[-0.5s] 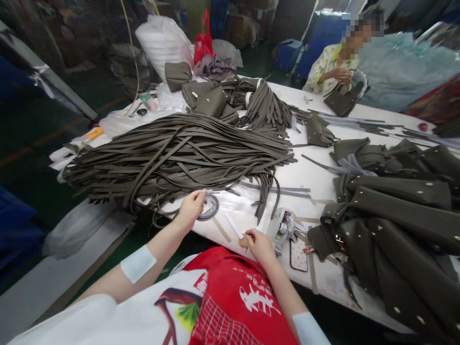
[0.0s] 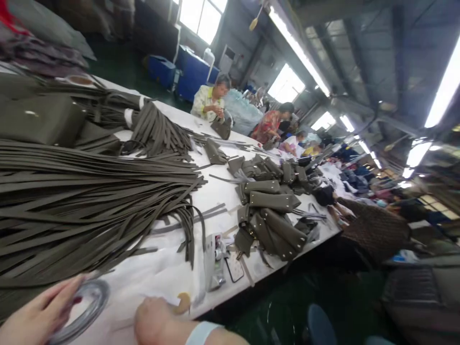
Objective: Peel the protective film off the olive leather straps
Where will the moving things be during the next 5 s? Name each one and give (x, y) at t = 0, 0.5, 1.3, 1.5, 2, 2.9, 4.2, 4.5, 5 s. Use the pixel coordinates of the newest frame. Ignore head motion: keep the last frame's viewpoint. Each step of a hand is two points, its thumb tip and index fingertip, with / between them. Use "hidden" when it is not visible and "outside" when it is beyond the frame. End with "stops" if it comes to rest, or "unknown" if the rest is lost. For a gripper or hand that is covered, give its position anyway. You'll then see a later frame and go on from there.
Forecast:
coiled olive strap in film: (130, 322) (146, 311) (166, 336) outside outside outside (188, 314) (192, 311) (175, 313)
small white paper strip: (178, 284) (188, 259) (183, 308) (173, 316) (188, 311) (190, 313) (199, 300) (199, 298) (183, 301)
right hand: (137, 333)/(133, 337) (202, 268)/(196, 271) (186, 333)/(190, 336) (175, 324)/(181, 324) (186, 299)/(188, 314) (194, 305)/(195, 320) (200, 317)/(194, 292) (214, 308)/(211, 282) (233, 278)/(231, 279)

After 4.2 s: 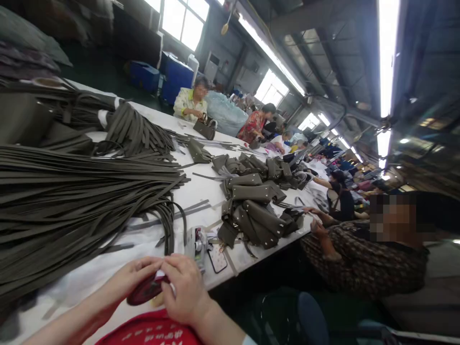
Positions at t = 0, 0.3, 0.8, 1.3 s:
coiled olive strap in film: (147, 286) (152, 284) (136, 288) (140, 294)
small white paper strip: (160, 274) (161, 273) (145, 278) (150, 283)
left hand: (162, 264)/(164, 268) (165, 266)/(168, 266) (149, 273)/(150, 269) (157, 278)/(157, 283)
right hand: (160, 289)/(155, 267) (177, 281)/(174, 259) (208, 263)/(207, 265) (201, 263)/(201, 265)

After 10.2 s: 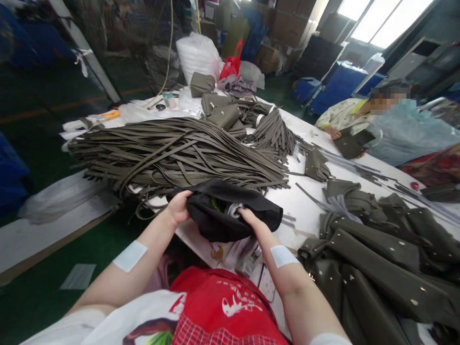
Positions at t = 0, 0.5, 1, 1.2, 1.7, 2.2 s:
black fabric bag: (230, 211) (251, 178) (294, 219) (287, 216) (293, 218) (309, 220)

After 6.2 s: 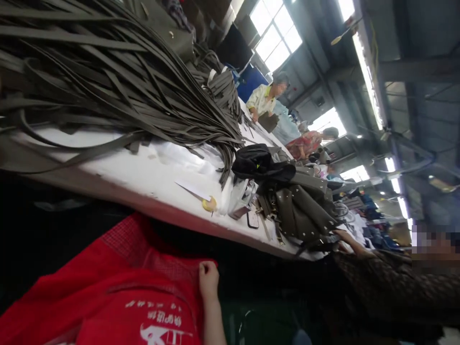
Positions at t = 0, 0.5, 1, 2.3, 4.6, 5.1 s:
long clear plastic film sleeve: hidden hidden hidden (187, 160) hidden (87, 280)
right hand: (205, 264)/(201, 267) (242, 221)/(239, 222) (219, 208)/(215, 209) (208, 151)/(207, 153) unknown

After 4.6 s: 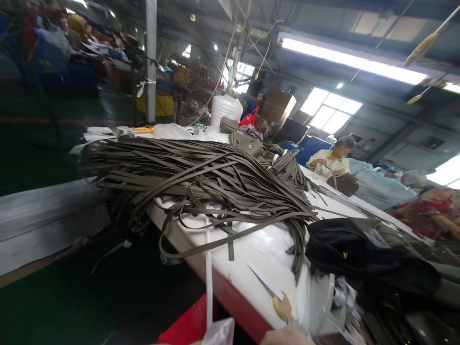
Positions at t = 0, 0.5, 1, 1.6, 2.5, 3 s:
long clear plastic film sleeve: hidden outside outside (241, 315) (234, 298) (230, 307)

